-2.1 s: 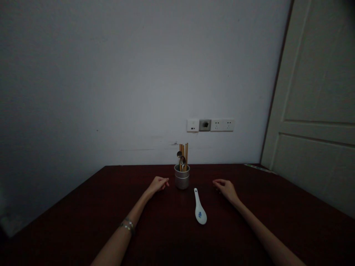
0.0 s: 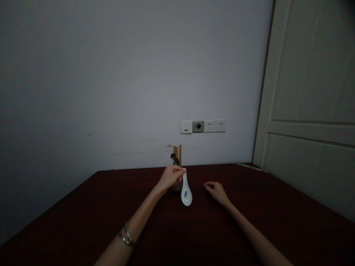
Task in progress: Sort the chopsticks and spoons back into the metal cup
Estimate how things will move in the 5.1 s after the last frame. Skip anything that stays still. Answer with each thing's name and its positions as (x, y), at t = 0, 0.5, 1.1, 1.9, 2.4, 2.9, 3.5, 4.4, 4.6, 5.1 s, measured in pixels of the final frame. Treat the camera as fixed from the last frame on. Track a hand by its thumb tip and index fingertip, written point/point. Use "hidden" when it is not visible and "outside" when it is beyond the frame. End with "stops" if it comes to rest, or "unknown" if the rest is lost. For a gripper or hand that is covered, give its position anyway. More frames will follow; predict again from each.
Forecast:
white ceramic soup spoon: (186, 190) (181, 185) (182, 189) (184, 193) (184, 193) (180, 187) (182, 181) (181, 184) (180, 184) (181, 181)
left hand: (187, 169)/(183, 178) (180, 165)/(179, 173) (183, 169)/(181, 176) (186, 172)/(184, 179) (186, 173)/(186, 178) (181, 169)/(181, 172) (172, 169)/(172, 172) stops
right hand: (206, 186)/(204, 187) (189, 200)/(184, 199) (184, 190)/(181, 189) (183, 180)/(181, 183) (183, 180)/(182, 184) (183, 200)/(183, 201) (189, 188)/(189, 193) (185, 192)/(186, 197) (184, 194)/(185, 198) (187, 190)/(189, 195)

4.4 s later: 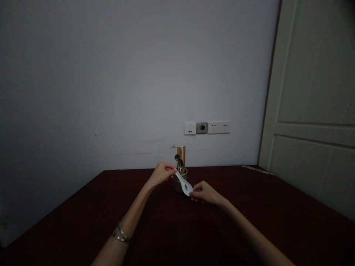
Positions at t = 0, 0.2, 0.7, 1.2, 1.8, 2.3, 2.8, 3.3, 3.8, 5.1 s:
white ceramic soup spoon: (185, 185) (184, 185) (185, 183) (187, 182) (192, 184) (185, 156) (184, 163) (183, 168) (183, 166) (183, 161)
left hand: (177, 171)/(177, 173) (178, 170)/(177, 173) (176, 171)/(176, 174) (175, 182)/(172, 186) (187, 199)/(184, 202) (179, 175)/(174, 162) (181, 178)/(179, 164) (182, 179)/(178, 166) (182, 178)/(179, 166) (170, 157)/(171, 160)
right hand: (189, 194)/(190, 198) (188, 195)/(189, 199) (191, 191)/(193, 196) (198, 182)/(197, 186) (195, 172)/(194, 174) (188, 146)/(189, 149) (185, 153)/(186, 156) (183, 160)/(184, 162) (184, 156)/(185, 159) (191, 162)/(191, 166)

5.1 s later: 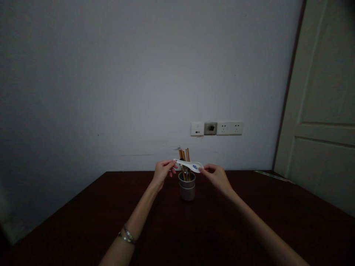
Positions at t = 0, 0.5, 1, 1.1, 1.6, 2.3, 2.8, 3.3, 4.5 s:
white ceramic soup spoon: (191, 166) (190, 166) (192, 160) (193, 158) (192, 169) (190, 178) stops
left hand: (176, 161)/(178, 165) (176, 162)/(177, 166) (183, 172)/(183, 176) (181, 172)/(181, 175) (182, 174)/(180, 178) (182, 175)/(180, 178) (176, 169)/(176, 174) (163, 179)/(165, 183) (187, 188)/(175, 169)
right hand: (200, 168)/(201, 172) (200, 168)/(201, 172) (201, 154)/(201, 156) (200, 152)/(200, 154) (194, 160)/(196, 162) (191, 174)/(193, 174) (194, 170)/(196, 170) (210, 193)/(208, 187) (213, 195)/(211, 190)

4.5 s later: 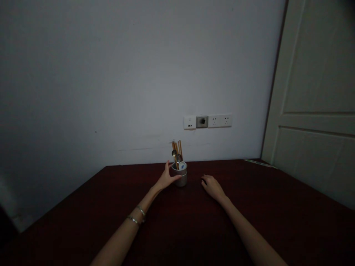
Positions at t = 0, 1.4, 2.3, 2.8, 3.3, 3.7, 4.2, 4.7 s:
white ceramic soup spoon: (182, 167) (109, 177) (101, 184) stops
metal cup: (180, 176) (106, 189) (100, 196) stops
long-handled metal spoon: (174, 156) (99, 165) (90, 175) stops
long-handled metal spoon: (179, 159) (104, 168) (97, 176) stops
bunch of wooden chopsticks: (177, 151) (104, 159) (97, 166) stops
left hand: (179, 176)/(169, 160) (111, 182)/(103, 176) (103, 191)/(96, 183) (93, 202)/(92, 178) (79, 168)/(85, 167) (90, 163)/(94, 164) (85, 162)/(90, 161) (94, 163)/(96, 165)

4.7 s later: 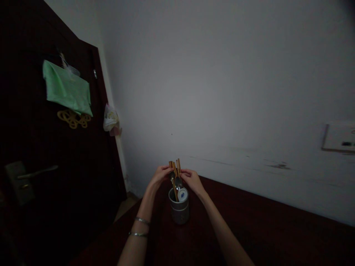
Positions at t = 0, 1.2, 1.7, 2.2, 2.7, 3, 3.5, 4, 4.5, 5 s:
long-handled metal spoon: (173, 183) (173, 183) (173, 183) (173, 183) (173, 183) (173, 183) (174, 181) (172, 174) (179, 173) (211, 177)
single wooden chopstick: hidden hidden (178, 173) (176, 166) (177, 173) (177, 173) (181, 172) stops
left hand: (175, 169)/(176, 169) (174, 170)/(173, 170) (174, 169)/(173, 170) (175, 167)/(174, 168) (174, 168)/(174, 169) (171, 169)/(169, 173) (170, 174)/(171, 176) (167, 158)/(166, 160) (170, 151)/(169, 154) (171, 156)/(171, 158)
right hand: (179, 174)/(177, 172) (177, 171)/(178, 166) (175, 161)/(175, 154) (174, 147)/(173, 141) (176, 157)/(173, 154) (177, 160)/(174, 156) (183, 165)/(180, 158) (189, 169)/(188, 154) (181, 183)/(179, 183) (210, 181)/(209, 182)

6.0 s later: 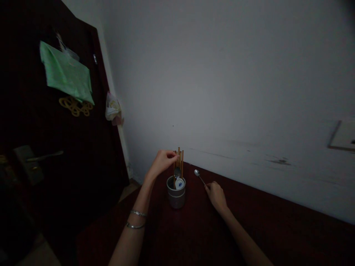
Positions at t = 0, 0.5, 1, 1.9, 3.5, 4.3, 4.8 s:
white ceramic soup spoon: (180, 184) (180, 185) (179, 182) (154, 155) hidden hidden hidden
long-handled metal spoon: (177, 175) (177, 175) (177, 175) (177, 175) (177, 175) (177, 177) (159, 164)
left hand: (179, 157)/(178, 162) (180, 183)/(179, 184) (179, 175)/(177, 178) (154, 148)/(153, 150) (176, 165)/(174, 168) (179, 170)/(178, 172) (149, 146)/(148, 148)

